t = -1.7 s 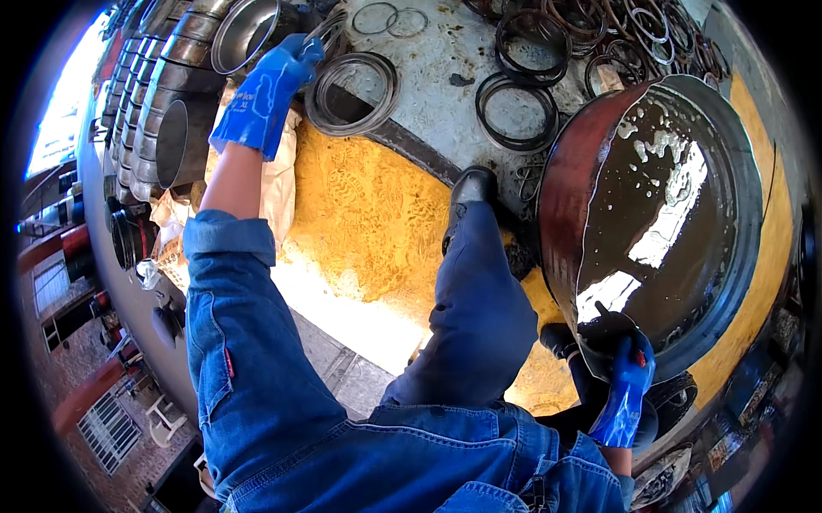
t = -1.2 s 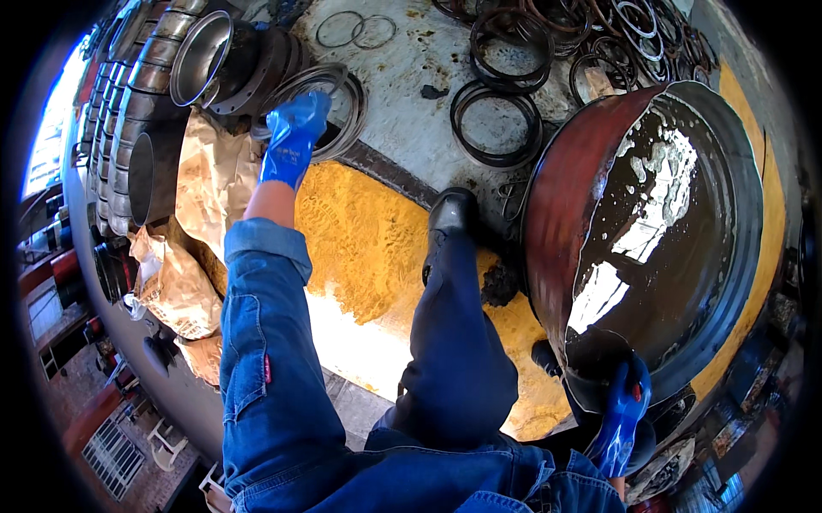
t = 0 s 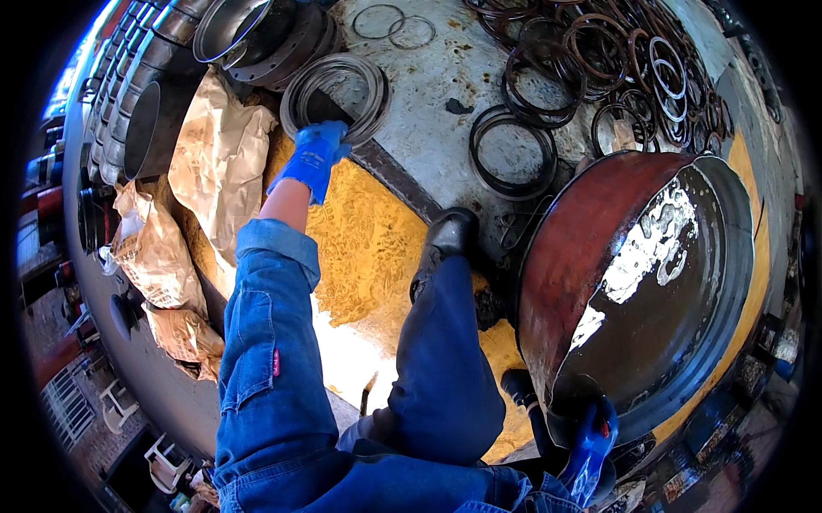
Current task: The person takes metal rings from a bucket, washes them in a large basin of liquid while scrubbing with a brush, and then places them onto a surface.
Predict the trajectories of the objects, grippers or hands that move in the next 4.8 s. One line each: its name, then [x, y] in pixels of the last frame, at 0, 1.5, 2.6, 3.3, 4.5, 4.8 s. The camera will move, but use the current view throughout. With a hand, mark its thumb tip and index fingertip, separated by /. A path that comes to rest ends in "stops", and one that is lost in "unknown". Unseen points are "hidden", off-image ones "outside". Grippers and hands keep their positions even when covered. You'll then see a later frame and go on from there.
red-handled brush: [604, 427] [604, 430] [599, 426] [589, 384] [561, 315] [553, 292]
left hand: [351, 128]/[344, 131] [309, 126]/[306, 133] [298, 124]/[295, 125] [236, 226]/[246, 224] [570, 322]/[565, 299] [553, 303]/[550, 272]
right hand: [593, 404]/[599, 398] [591, 408]/[596, 401] [589, 406]/[597, 397] [584, 379]/[589, 371] [650, 445]/[656, 422] [658, 483]/[667, 467]

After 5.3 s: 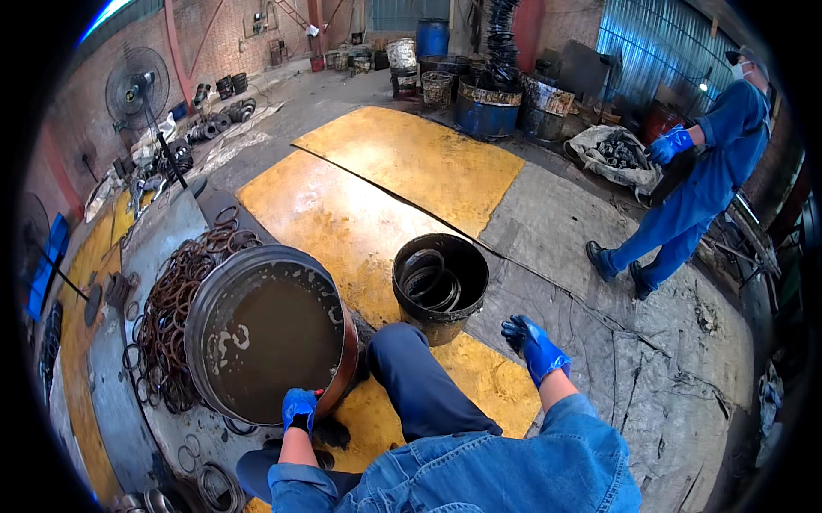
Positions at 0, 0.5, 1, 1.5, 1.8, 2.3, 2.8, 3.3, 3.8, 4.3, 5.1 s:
greasy metal ring: hidden hidden hidden hidden hidden [416, 246] [270, 300] [254, 309] hidden hidden hidden
thick bunch of oily rings: hidden hidden hidden hidden hidden hidden hidden hidden hidden [441, 300] [428, 279]
right hand: [520, 314]/[510, 316] [507, 331]/[499, 332] [514, 322]/[507, 323] [481, 266]/[478, 270] [425, 255]/[419, 255] [408, 239]/[404, 245] [286, 327]/[289, 323] [265, 313]/[265, 313] [418, 251]/[419, 247] [456, 303]/[458, 301] [446, 275]/[447, 271]

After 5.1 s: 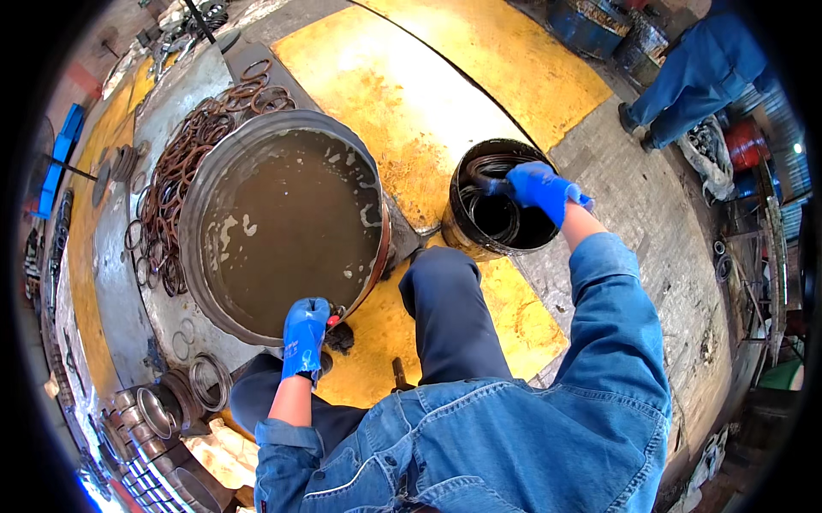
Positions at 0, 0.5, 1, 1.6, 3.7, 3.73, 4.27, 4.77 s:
thick bunch of oily rings: [495, 192] [492, 91] [258, 211] [273, 215] [269, 181] [270, 179] hidden hidden
large thin metal ring: hidden hidden [260, 221] [272, 226] [240, 260] [240, 260] [238, 254] [298, 252]
left hand: [322, 304]/[323, 313] [280, 268]/[290, 264] [270, 244]/[281, 239] [250, 251]/[260, 241] [238, 262]/[251, 261] [236, 263]/[250, 262] [238, 263]/[250, 257] [291, 275]/[293, 271]
right hand: [517, 195]/[518, 190] [495, 78]/[513, 83] [254, 174]/[254, 169] [260, 179]/[261, 187] [284, 183]/[286, 187] [279, 188]/[282, 191] [271, 160]/[268, 167] [499, 146]/[509, 153]

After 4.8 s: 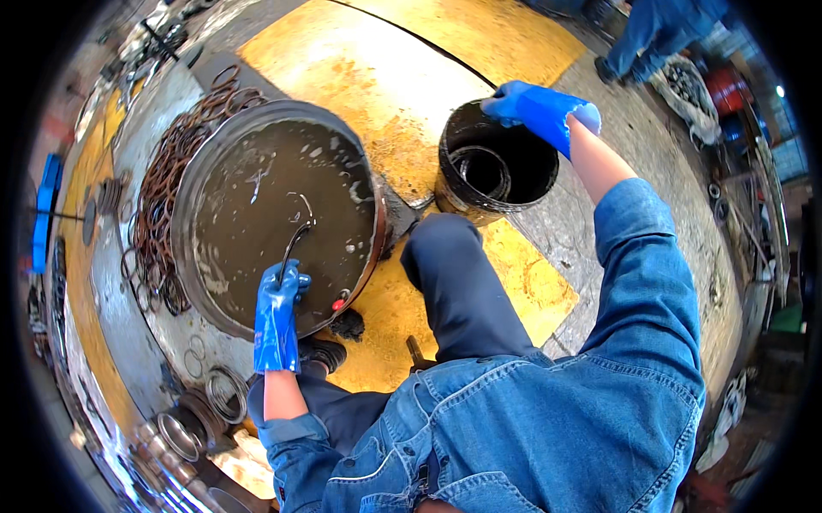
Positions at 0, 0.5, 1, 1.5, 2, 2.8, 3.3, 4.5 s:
large thin metal ring: [294, 244] [316, 228] [276, 256] [257, 252] [243, 244] [208, 275] [189, 288] [239, 256]
small bunch of oily rings: [479, 173] [479, 173] [474, 169] [514, 103] [258, 152] [241, 215] [228, 200] [222, 216]
large thin metal ring: hidden hidden hidden [517, 127] [303, 131] [251, 230] [236, 284] [243, 255]
left hand: [291, 267]/[292, 263] [284, 273]/[286, 271] [277, 281]/[278, 280] [265, 271]/[275, 262] [250, 249]/[260, 235] [222, 265]/[231, 256] [202, 290]/[212, 283] [247, 263]/[255, 265]
right hand: [481, 107]/[493, 114] [514, 179]/[511, 177] [502, 190]/[499, 190] [517, 100]/[524, 94] [283, 99]/[296, 99] [233, 166]/[240, 179] [239, 207]/[248, 206] [351, 256]/[340, 249]

